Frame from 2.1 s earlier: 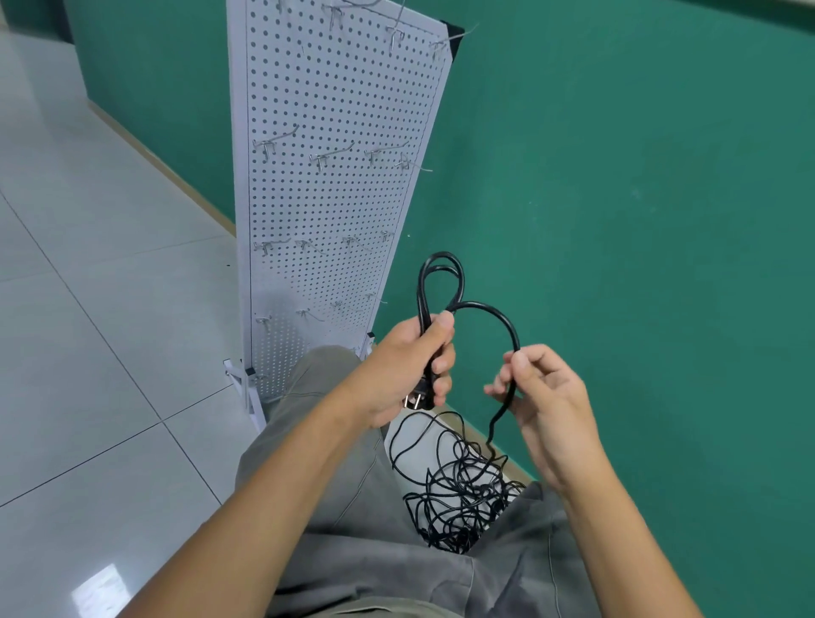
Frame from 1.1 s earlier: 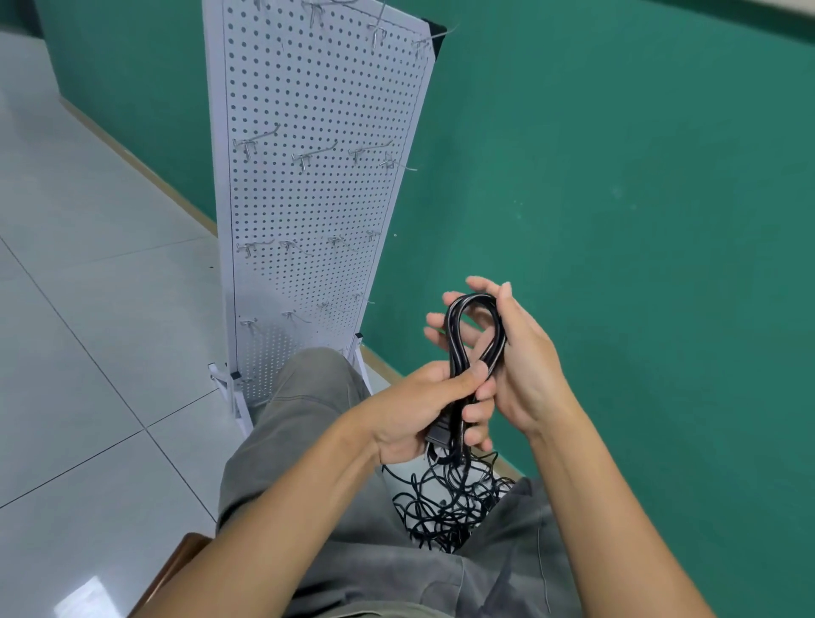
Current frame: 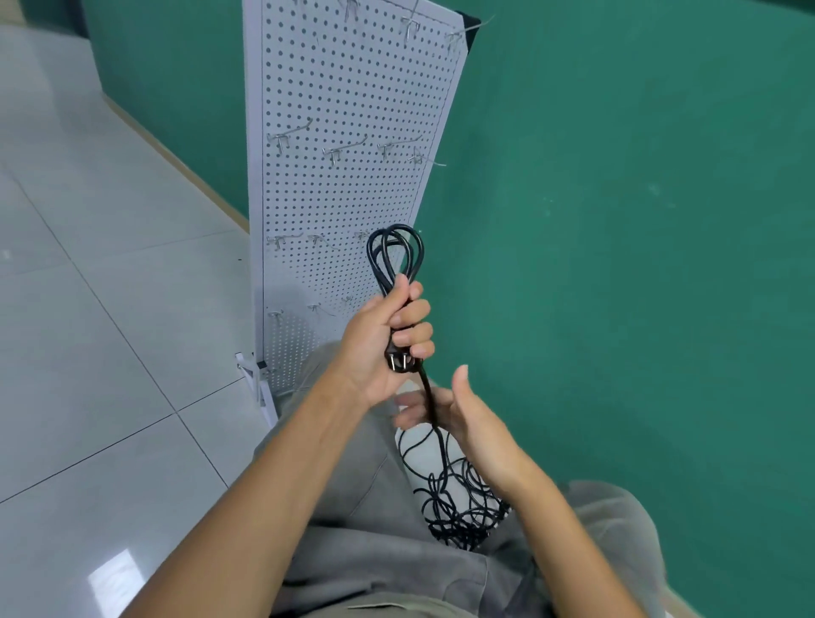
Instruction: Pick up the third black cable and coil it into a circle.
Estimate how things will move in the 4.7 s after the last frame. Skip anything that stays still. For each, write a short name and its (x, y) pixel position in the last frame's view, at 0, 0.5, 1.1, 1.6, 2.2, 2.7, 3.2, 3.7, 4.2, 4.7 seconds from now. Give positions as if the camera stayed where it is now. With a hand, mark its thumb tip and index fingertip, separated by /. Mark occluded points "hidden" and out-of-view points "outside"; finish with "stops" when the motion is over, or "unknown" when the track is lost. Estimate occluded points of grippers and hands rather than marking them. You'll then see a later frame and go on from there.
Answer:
black power cable with plug: (397, 287) (377, 286) (465, 327) (441, 317) (467, 341) (471, 344) (421, 321) (373, 306) (435, 325) (457, 323)
left hand: (407, 276)/(415, 295) (389, 279)/(393, 302) (471, 318)/(479, 360) (461, 336)/(450, 362) (491, 343)/(504, 353) (496, 351)/(495, 384) (444, 311)/(457, 349) (391, 289)/(390, 322) (457, 319)/(456, 350) (476, 308)/(478, 349)
right hand: (456, 361)/(394, 401) (473, 396)/(471, 400) (484, 340)/(488, 341) (486, 398)/(484, 405) (511, 322)/(504, 336) (507, 300)/(501, 316) (474, 368)/(426, 392) (469, 403)/(461, 401) (480, 338)/(470, 341) (488, 333)/(498, 338)

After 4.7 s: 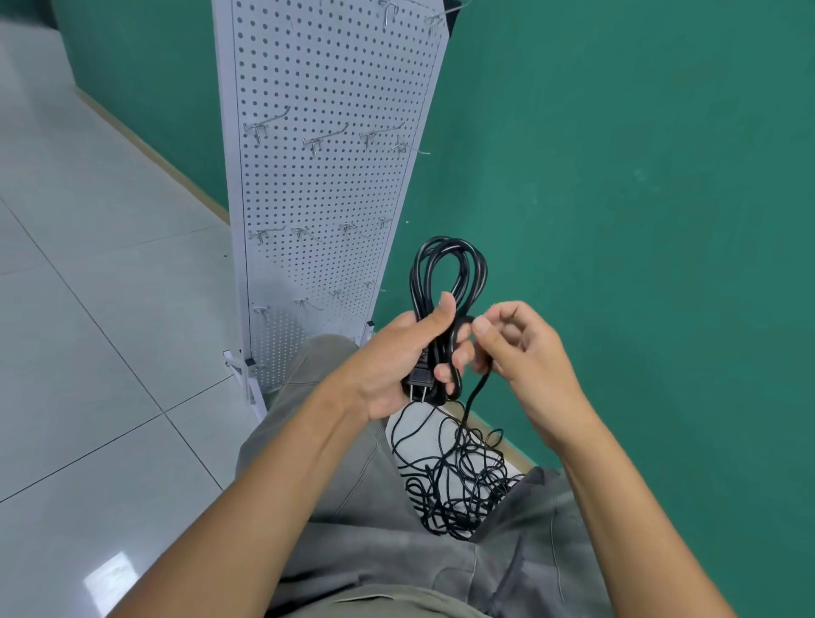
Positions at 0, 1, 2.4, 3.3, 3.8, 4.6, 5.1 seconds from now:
black power cable with plug: (441, 312) (453, 334) (333, 286) (458, 350) (403, 290) (453, 330) (437, 320)
left hand: (458, 296)/(462, 338) (484, 340)/(499, 334) (352, 265)/(356, 292) (463, 320)/(473, 379) (429, 280)/(427, 313) (478, 325)/(506, 332) (461, 302)/(504, 302)
right hand: (472, 322)/(482, 326) (484, 307)/(476, 313) (406, 432)/(399, 428) (472, 351)/(515, 342) (481, 388)/(477, 396) (470, 328)/(473, 339) (462, 300)/(472, 327)

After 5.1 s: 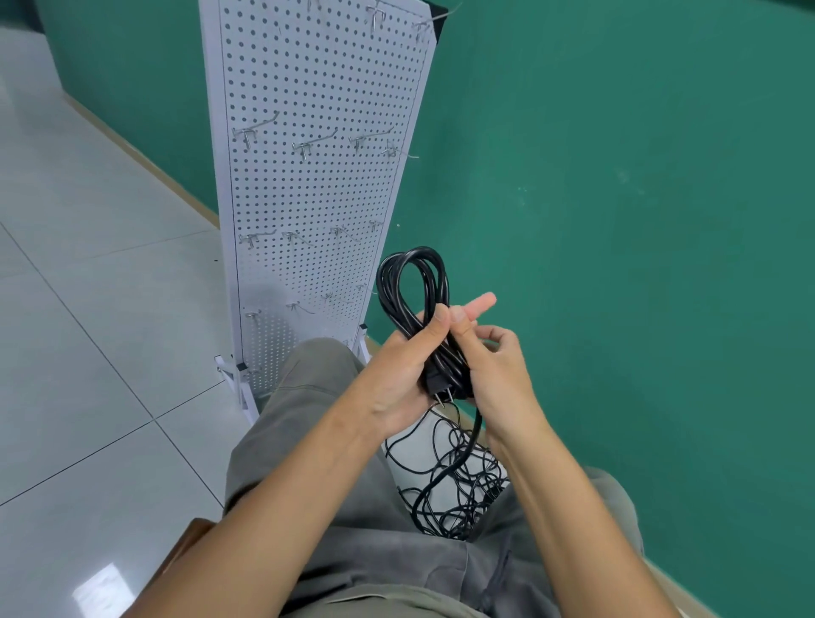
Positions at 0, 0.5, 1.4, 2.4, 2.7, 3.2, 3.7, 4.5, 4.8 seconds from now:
black power cable with plug: (427, 321) (331, 277) (433, 327) (411, 323) (446, 349) (464, 377) (476, 379) (446, 340) (381, 301)
left hand: (449, 303)/(492, 303) (341, 248)/(355, 279) (453, 319)/(462, 365) (449, 323)/(419, 347) (486, 357)/(495, 359) (504, 395)/(499, 400) (515, 409)/(518, 401) (484, 338)/(473, 361) (411, 284)/(409, 304)
right hand: (450, 301)/(461, 328) (422, 394)/(412, 408) (450, 346)/(473, 334) (496, 329)/(494, 336) (494, 294)/(487, 317) (473, 295)/(460, 294) (496, 290)/(482, 288) (520, 312)/(443, 332) (457, 372)/(405, 407)

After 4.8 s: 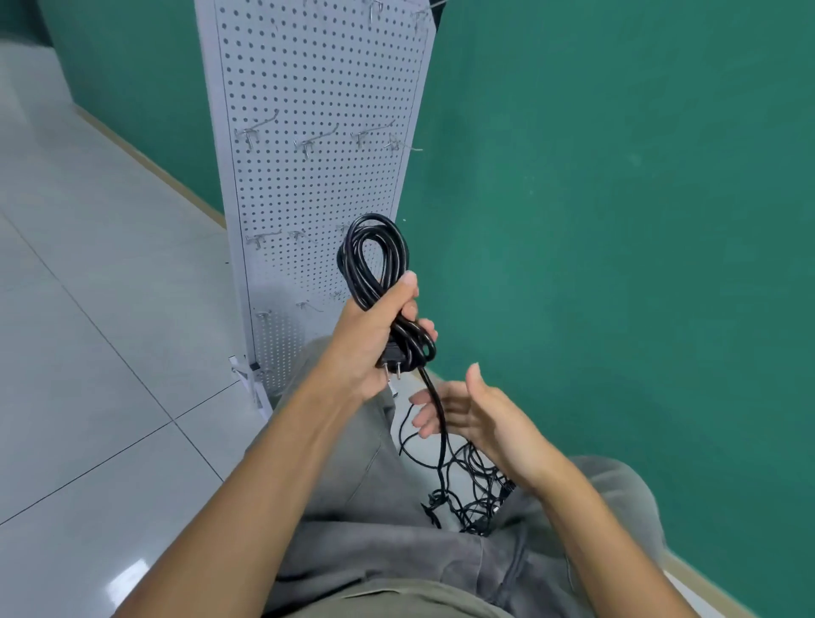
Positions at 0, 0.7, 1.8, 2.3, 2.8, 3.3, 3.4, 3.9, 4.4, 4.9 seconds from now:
black power cable with plug: (386, 296) (427, 320) (433, 324) (473, 357) (465, 358) (449, 332) (430, 316) (349, 294) (430, 321) (475, 350)
left hand: (415, 277)/(414, 298) (450, 321)/(446, 346) (480, 335)/(448, 349) (498, 372)/(504, 371) (496, 371)/(499, 379) (485, 328)/(484, 353) (461, 306)/(462, 333) (370, 275)/(380, 293) (457, 316)/(450, 344) (493, 326)/(500, 388)
right hand: (465, 365)/(415, 402) (465, 355)/(466, 343) (519, 358)/(512, 360) (526, 296)/(513, 311) (501, 286)/(491, 296) (518, 292)/(472, 298) (515, 326)/(442, 342) (447, 419)/(442, 428) (470, 358)/(475, 344) (489, 359)/(529, 333)

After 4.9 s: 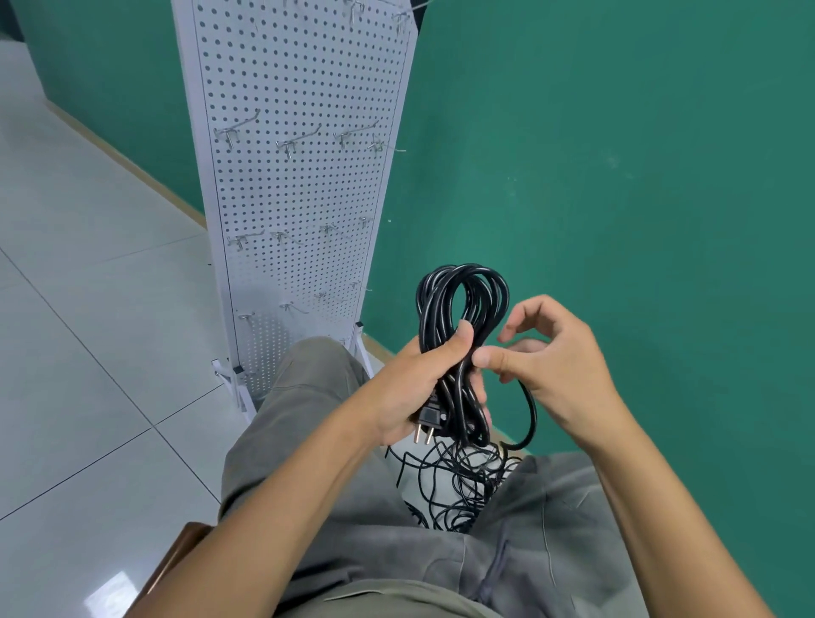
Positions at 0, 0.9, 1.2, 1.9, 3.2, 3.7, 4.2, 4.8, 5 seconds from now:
black power cable with plug: (456, 349) (433, 331) (455, 352) (464, 344) (344, 293) (439, 337) (445, 338) (439, 347) (453, 359)
left hand: (473, 324)/(481, 386) (455, 348)/(449, 352) (475, 376)/(470, 374) (488, 354)/(456, 365) (364, 282)/(377, 313) (463, 313)/(472, 354) (473, 319)/(470, 357) (459, 366)/(454, 376) (473, 383)/(469, 384)
right hand: (470, 358)/(509, 331) (541, 324)/(541, 332) (503, 281)/(512, 301) (511, 271)/(494, 261) (434, 385)/(414, 361) (457, 347)/(496, 317) (478, 359)/(467, 368) (539, 336)/(526, 348) (518, 295)/(513, 323)

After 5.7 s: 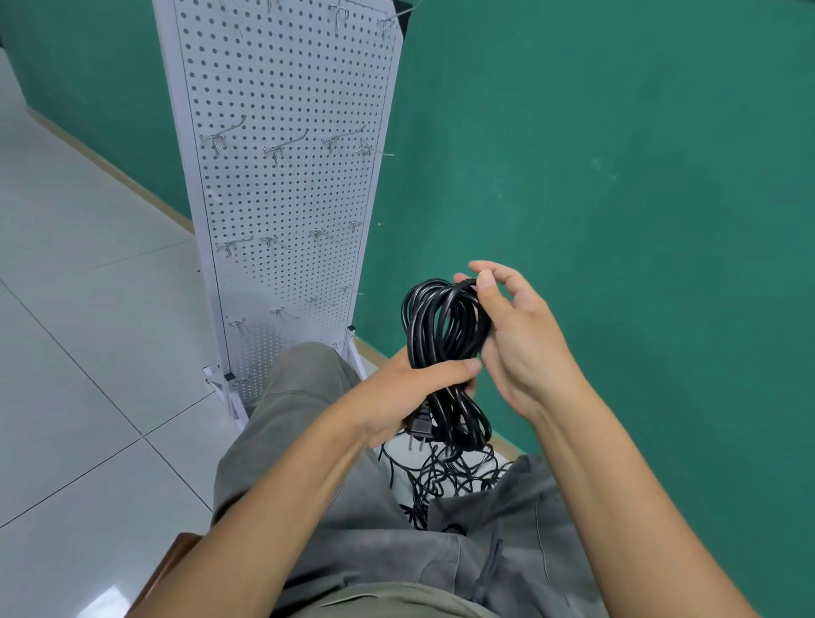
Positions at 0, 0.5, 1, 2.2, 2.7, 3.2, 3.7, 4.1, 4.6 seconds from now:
black power cable with plug: (446, 357) (358, 303) (331, 305) (421, 356) (399, 342) (436, 364) (448, 354) (443, 372) (464, 369)
left hand: (478, 366)/(473, 378) (384, 287)/(391, 305) (353, 292)/(365, 317) (450, 337)/(440, 358) (422, 361)/(419, 368) (460, 387)/(456, 390) (476, 370)/(475, 362) (474, 387)/(465, 406) (492, 379)/(458, 338)
right hand: (482, 272)/(468, 267) (463, 353)/(398, 397) (417, 408)/(401, 399) (451, 406)/(443, 416) (497, 352)/(490, 352) (485, 298)/(481, 296) (508, 285)/(470, 275) (443, 309)/(435, 306) (466, 286)/(468, 302)

